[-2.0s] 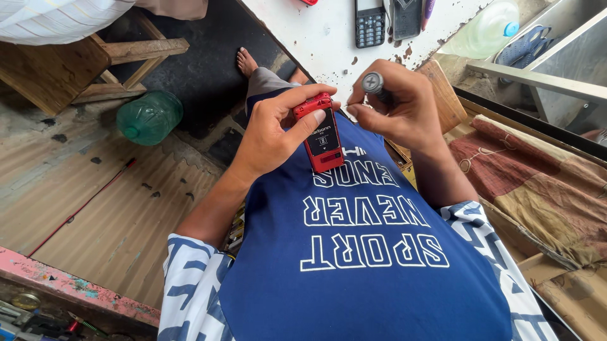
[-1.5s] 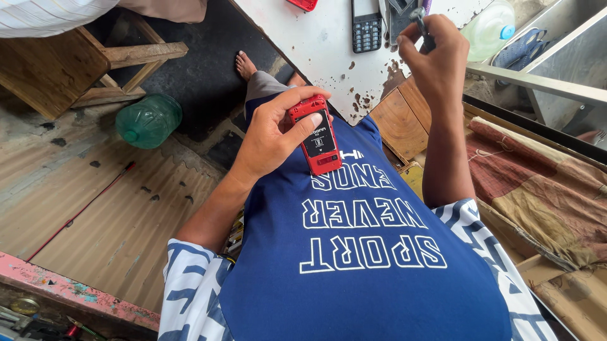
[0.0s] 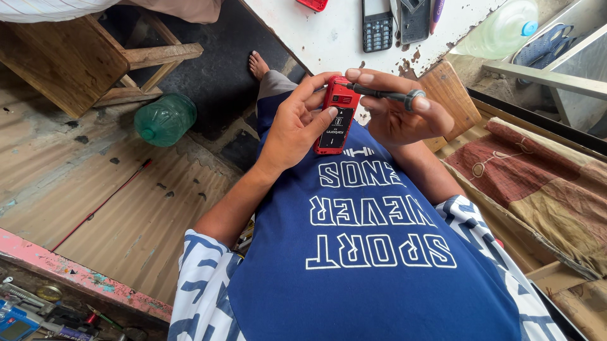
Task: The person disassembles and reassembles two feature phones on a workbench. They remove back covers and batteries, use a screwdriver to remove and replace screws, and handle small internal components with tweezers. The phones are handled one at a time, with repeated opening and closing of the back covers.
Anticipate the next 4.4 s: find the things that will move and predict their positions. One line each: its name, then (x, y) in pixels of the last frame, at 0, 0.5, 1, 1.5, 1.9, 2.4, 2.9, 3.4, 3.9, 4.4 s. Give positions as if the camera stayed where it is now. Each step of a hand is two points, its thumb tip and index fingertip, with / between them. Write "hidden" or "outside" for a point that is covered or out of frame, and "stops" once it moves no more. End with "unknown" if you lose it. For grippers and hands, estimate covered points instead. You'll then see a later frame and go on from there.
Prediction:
red feature phone body: (337, 116) (335, 118) (334, 115) (333, 115) (333, 117) (326, 117) (332, 115) (345, 60) (337, 64) (322, 55)
small screwdriver with grey cap: (384, 95) (368, 91) (363, 85) (364, 84) (362, 89) (343, 120) (379, 85) (389, 78) (388, 82) (367, 93)
black phone front cover with grey keypad: hidden hidden hidden hidden hidden hidden hidden (343, 57) (334, 60) (320, 56)
left hand: (336, 110)/(338, 75) (334, 110)/(336, 74) (335, 108)/(336, 74) (330, 108)/(331, 75) (331, 108)/(332, 75) (325, 111)/(327, 78) (330, 106)/(333, 73) (346, 86)/(363, 53) (355, 69)/(332, 8) (349, 57)/(317, 8)
right hand: (369, 96)/(411, 98) (340, 105)/(379, 90) (341, 93)/(379, 82) (359, 95)/(382, 83) (354, 106)/(374, 90) (335, 121)/(352, 120) (390, 90)/(402, 82) (391, 42)/(378, 33) (373, 67)/(362, 47) (342, 96)/(337, 72)

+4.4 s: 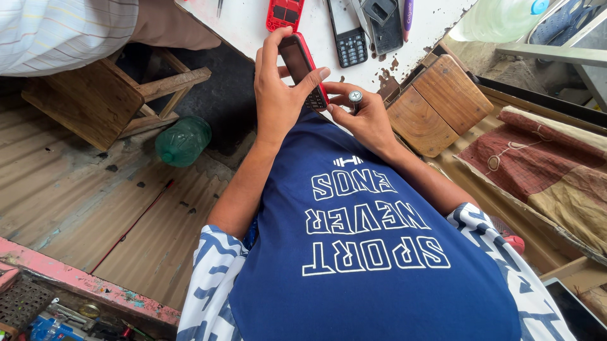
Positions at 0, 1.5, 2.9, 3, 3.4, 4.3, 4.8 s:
red feature phone body: (303, 72) (302, 42) (318, 75) (316, 72) (327, 78) (316, 37) (300, 86)
small screwdriver with grey cap: (355, 101) (349, 63) (365, 54) (365, 53) (372, 50) (386, 51) (330, 86)
black phone front cover with grey keypad: (302, 73) (300, 43) (317, 76) (315, 73) (326, 79) (315, 37) (298, 86)
left hand: (328, 70)/(290, 30) (316, 64)/outside (324, 103)/(312, 33) (324, 99)/(310, 27) (327, 107)/(315, 28) (297, 62)/outside (315, 104)/(293, 41)
right hand: (330, 107)/(322, 85) (322, 70)/(315, 50) (344, 65)/(333, 53) (342, 61)/(331, 48) (360, 68)/(337, 46) (357, 56)/(363, 47) (314, 102)/(303, 70)

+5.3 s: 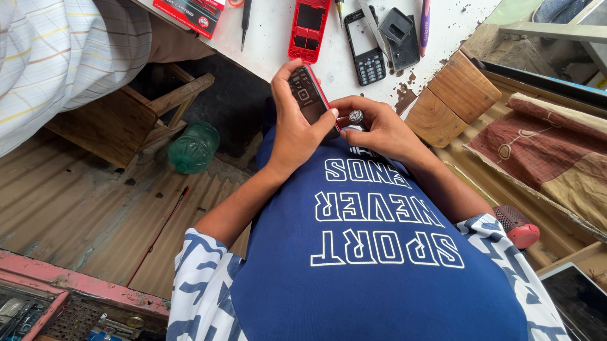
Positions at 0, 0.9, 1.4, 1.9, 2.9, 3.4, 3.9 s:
red feature phone body: (312, 99) (341, 106) (361, 110) (381, 114) (326, 86) stops
small screwdriver with grey cap: (355, 118) (375, 83) (404, 79) (424, 93) (386, 101) (389, 90) hidden
black phone front cover with grey keypad: (309, 100) (339, 107) (359, 111) (380, 115) (325, 86) stops
left hand: (331, 112)/(298, 63) (358, 132)/(340, 71) (362, 139)/(354, 54) (366, 144)/(375, 59) (312, 106)/(329, 66) (307, 103)/(321, 63) (319, 107)/(329, 62)
right hand: (344, 136)/(329, 109) (355, 93)/(353, 76) (381, 92)/(379, 84) (404, 99)/(384, 82) (364, 73)/(357, 69) (370, 83)/(368, 72) (367, 92)/(367, 69)

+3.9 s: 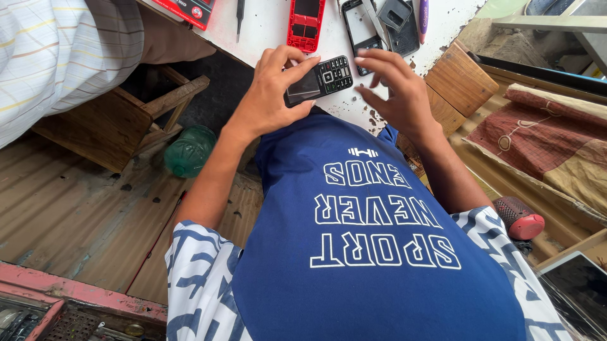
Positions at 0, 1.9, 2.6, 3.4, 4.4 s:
black phone front cover with grey keypad: (319, 79) (321, 120) (322, 121) stops
metal tweezers: (376, 22) (369, 7) (412, 44) (381, 88) (388, 62)
left hand: (311, 104)/(319, 58) (312, 94)/(315, 78) (319, 97)/(323, 79) (320, 96)/(323, 79) (325, 98)/(329, 85)
right hand: (359, 87)/(358, 65) outside (403, 54)/(408, 41) (364, 91)/(384, 78) (378, 66)/(396, 53)

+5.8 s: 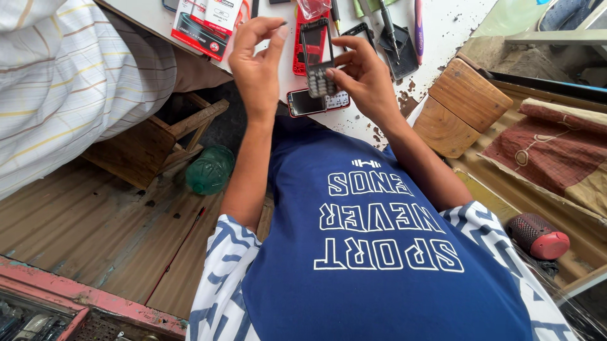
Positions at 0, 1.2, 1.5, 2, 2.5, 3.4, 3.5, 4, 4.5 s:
black phone front cover with grey keypad: (318, 59) outside stops
black phone front cover with black keypad: (358, 40) (358, 40) (358, 40) (351, 80) (315, 98) (280, 93) (278, 89) (288, 86) (289, 97)
left hand: (284, 30)/(280, 20) (361, 112)/(367, 97) (376, 119)/(378, 102) (356, 104)/(344, 71) (320, 70)/(314, 38) (309, 57)/(309, 41) (312, 54)/(312, 38) (317, 54)/(318, 35) (307, 56)/(310, 38)
right hand: (330, 72)/(335, 42) (379, 90)/(381, 83) (383, 96)/(384, 88) (393, 91)/(393, 83) (370, 99)/(367, 89) (353, 36)/(349, 17) (352, 34)/(348, 14) (345, 40)/(341, 23) (345, 45)/(341, 28)

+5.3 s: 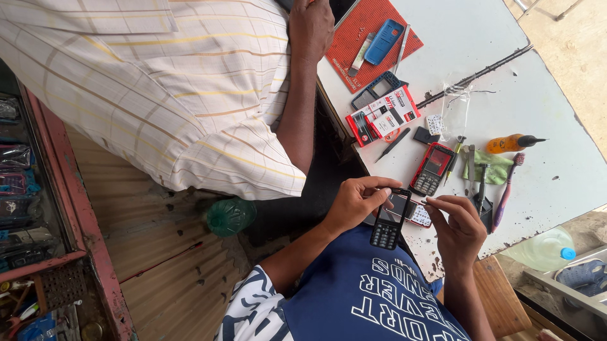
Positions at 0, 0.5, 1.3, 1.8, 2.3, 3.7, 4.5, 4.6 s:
left hand: (388, 192)/(400, 184) (381, 192)/(392, 183) stops
right hand: (428, 208)/(432, 199) (427, 208)/(431, 200) (402, 196)/(407, 192) (402, 194)/(405, 190) stops

